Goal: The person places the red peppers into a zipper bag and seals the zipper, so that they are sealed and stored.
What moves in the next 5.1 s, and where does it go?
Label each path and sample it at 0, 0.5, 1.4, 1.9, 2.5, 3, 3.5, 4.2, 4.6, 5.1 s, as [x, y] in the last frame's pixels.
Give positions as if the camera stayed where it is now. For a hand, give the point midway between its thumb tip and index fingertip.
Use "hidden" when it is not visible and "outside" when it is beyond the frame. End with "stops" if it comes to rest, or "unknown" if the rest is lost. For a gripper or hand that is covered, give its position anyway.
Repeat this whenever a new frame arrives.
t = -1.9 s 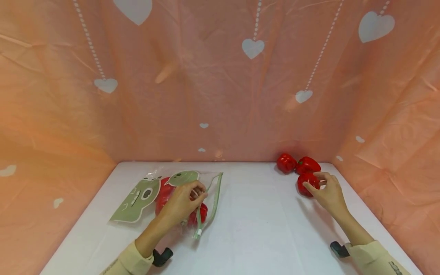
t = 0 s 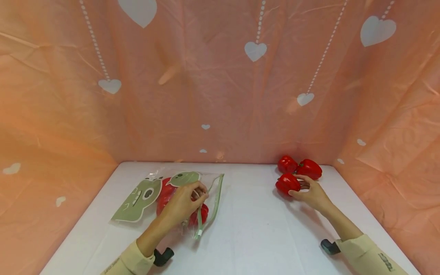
red bell pepper: [289, 185] [266, 187] [234, 193] [223, 194] [215, 195] [211, 194] [209, 193] [207, 192] [204, 192] hidden
right hand: [289, 186] [268, 185] [235, 192] [225, 195] [218, 195] [214, 196] [213, 196] [211, 196] stops

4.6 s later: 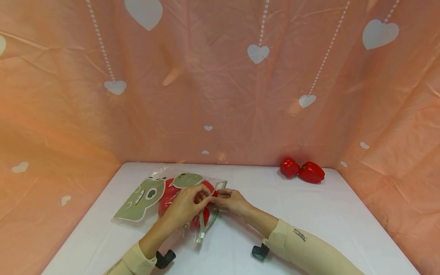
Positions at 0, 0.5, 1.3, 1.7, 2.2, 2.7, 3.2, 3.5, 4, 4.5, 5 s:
right hand: [210, 197] [210, 199] [235, 193] [250, 189] [264, 181] [278, 171] [283, 164] [284, 164] [284, 167] stops

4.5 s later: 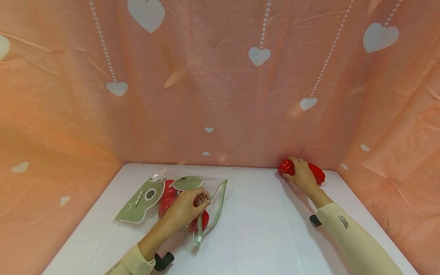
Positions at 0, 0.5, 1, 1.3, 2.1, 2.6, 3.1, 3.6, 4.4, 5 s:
red bell pepper: [288, 169] [284, 169] [276, 171] [271, 173] [258, 181] [247, 188] [237, 196] [229, 199] [220, 201] [216, 200]
right hand: [283, 169] [282, 168] [276, 170] [272, 173] [261, 182] [251, 190] [241, 198] [233, 201] [224, 203] [219, 202]

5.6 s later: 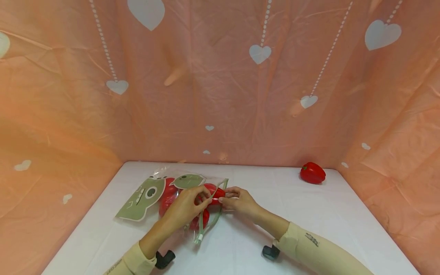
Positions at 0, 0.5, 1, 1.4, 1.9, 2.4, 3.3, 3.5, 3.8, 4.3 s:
red bell pepper: [213, 195] [210, 192] [208, 188] [207, 188] [204, 193] stops
right hand: [219, 197] [215, 195] [214, 194] [214, 196] [213, 201] [223, 198] [260, 187] [271, 183] [284, 180] [300, 173]

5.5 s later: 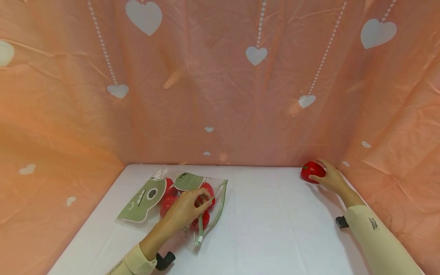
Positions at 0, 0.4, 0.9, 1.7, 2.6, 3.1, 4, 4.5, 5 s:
red bell pepper: [313, 172] [313, 171] [308, 173] [285, 177] [258, 185] [245, 193] [231, 202] [228, 201] [226, 200]
right hand: [311, 170] [311, 172] [306, 172] [284, 175] [257, 184] [245, 193] [229, 199] stops

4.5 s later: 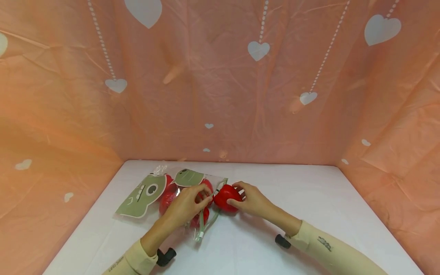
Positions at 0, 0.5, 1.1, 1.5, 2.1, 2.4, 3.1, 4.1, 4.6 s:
red bell pepper: [228, 198] [226, 197] [222, 196] [219, 197] [217, 194] [215, 193] [212, 192] stops
right hand: [227, 196] [229, 196] [225, 196] [223, 197] [221, 194] [219, 196] stops

